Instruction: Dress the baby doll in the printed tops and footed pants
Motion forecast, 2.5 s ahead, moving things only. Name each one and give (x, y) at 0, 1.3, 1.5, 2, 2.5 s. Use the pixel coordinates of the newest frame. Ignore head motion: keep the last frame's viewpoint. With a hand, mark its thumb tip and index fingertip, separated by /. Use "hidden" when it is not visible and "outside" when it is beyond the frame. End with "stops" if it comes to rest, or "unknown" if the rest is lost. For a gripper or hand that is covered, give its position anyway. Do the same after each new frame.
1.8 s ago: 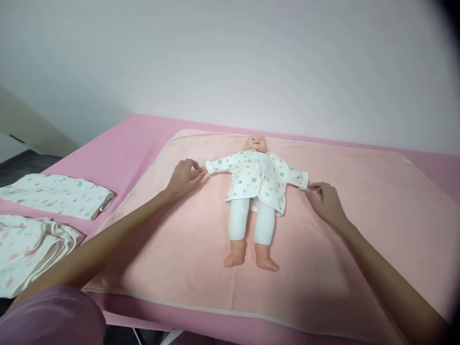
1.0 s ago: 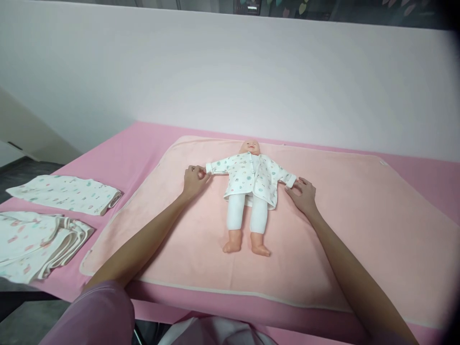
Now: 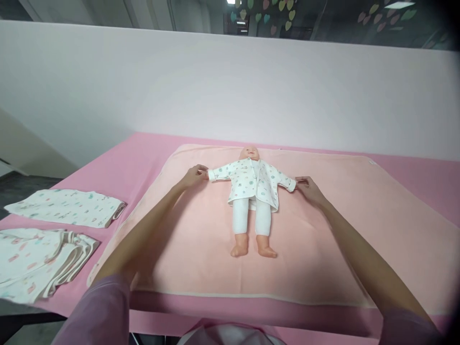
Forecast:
white printed baby pants: (70, 207) (70, 207) (70, 207) (70, 207) (54, 210)
left hand: (208, 174)/(207, 170) (219, 176)/(221, 167) (231, 178)/(228, 167) (191, 185)/(180, 169) (107, 197)/(89, 201)
right hand: (295, 183)/(294, 179) (288, 184)/(281, 174) (274, 181)/(273, 178) (300, 225)/(299, 202) outside

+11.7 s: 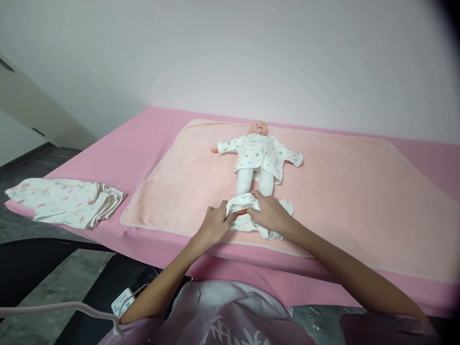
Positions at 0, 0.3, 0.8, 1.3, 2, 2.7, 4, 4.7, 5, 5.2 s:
white printed baby pants: (252, 213) (252, 210) (264, 199) (265, 199) (265, 198) (263, 197) (263, 197) (262, 189) (266, 202) (271, 208)
left hand: (237, 210)/(234, 212) (234, 203)/(237, 207) (243, 196)/(244, 183) (271, 171)/(265, 180) (269, 185)/(270, 186) (268, 186)/(271, 183) (266, 184)/(266, 187) (261, 195)/(265, 190) (261, 201)/(264, 194) (262, 207)/(269, 198)
right hand: (251, 207)/(249, 197) (251, 204)/(250, 202) (268, 187)/(271, 184) (273, 190)/(263, 179) (273, 185)/(271, 182) (269, 184)/(266, 179) (272, 205)/(260, 195) (270, 193)/(263, 179) (265, 206)/(269, 201) (272, 217)/(277, 208)

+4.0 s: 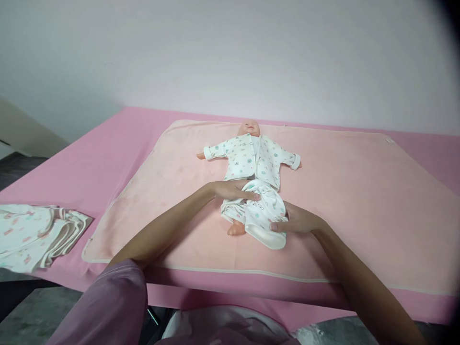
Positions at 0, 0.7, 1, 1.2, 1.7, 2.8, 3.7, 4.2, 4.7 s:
white printed baby pants: (259, 211) (257, 203) (263, 217) (268, 222) (269, 222) (260, 209) (255, 215) (256, 221) (251, 206)
left hand: (262, 200)/(262, 201) (256, 216)/(261, 207) (257, 219)/(260, 210) (259, 225)/(266, 213) (260, 227)/(267, 214) (257, 215)/(254, 188) (217, 180)/(217, 174) (249, 211)/(247, 207) (241, 177)/(235, 180)
right hand: (270, 228)/(255, 211) (267, 215)/(258, 193) (262, 228)/(266, 220) (271, 238)/(276, 225) (277, 232)/(276, 227) (269, 176)/(270, 181) (289, 192)/(285, 185) (255, 207)/(258, 210) (260, 176)/(262, 185)

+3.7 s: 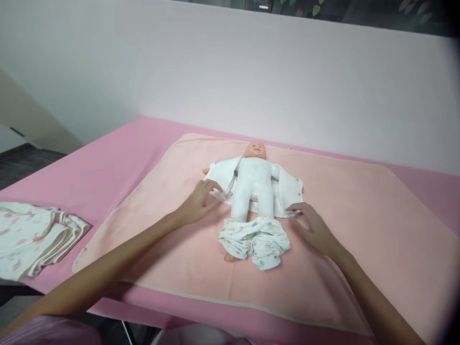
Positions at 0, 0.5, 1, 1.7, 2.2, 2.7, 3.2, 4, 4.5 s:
white printed baby pants: (255, 240) (256, 247) (252, 229) (252, 223) (254, 216) (256, 212) (253, 213) (254, 206) (254, 198)
left hand: (221, 200)/(222, 194) (251, 238)/(249, 233) (245, 201)/(239, 202) (245, 186)/(240, 188) (240, 173)/(244, 185) (242, 166)/(238, 174) (242, 167)/(241, 175) (246, 164)/(243, 161) (241, 245)/(239, 231)
right hand: (291, 220)/(288, 212) (257, 234)/(260, 237) (265, 202)/(265, 210) (272, 193)/(276, 197) (277, 181)/(265, 182) (271, 171)/(275, 183) (272, 173)/(271, 181) (268, 166)/(270, 165) (252, 241)/(245, 237)

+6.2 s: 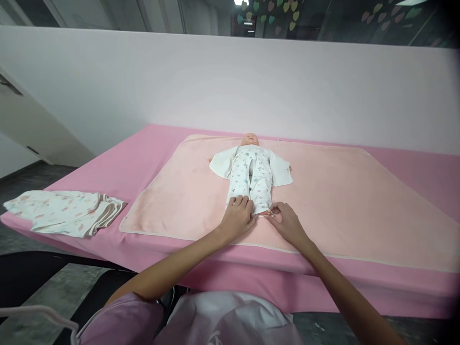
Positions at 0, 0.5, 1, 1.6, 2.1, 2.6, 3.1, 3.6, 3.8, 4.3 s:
white printed baby pants: (251, 178) (250, 185) (250, 189) (251, 190) stops
left hand: (255, 216)/(251, 211) (236, 201)/(239, 194) (238, 181)/(239, 185) (233, 175)/(235, 179) (242, 154)/(240, 154) (238, 159)/(238, 158) (237, 160)/(239, 155) stops
right hand: (268, 215)/(272, 212) (286, 209)/(284, 197) (260, 181)/(260, 184) (271, 176)/(271, 177) (260, 152)/(261, 151) (263, 156)/(265, 159) (265, 162)/(265, 161) (267, 160)/(268, 159) stops

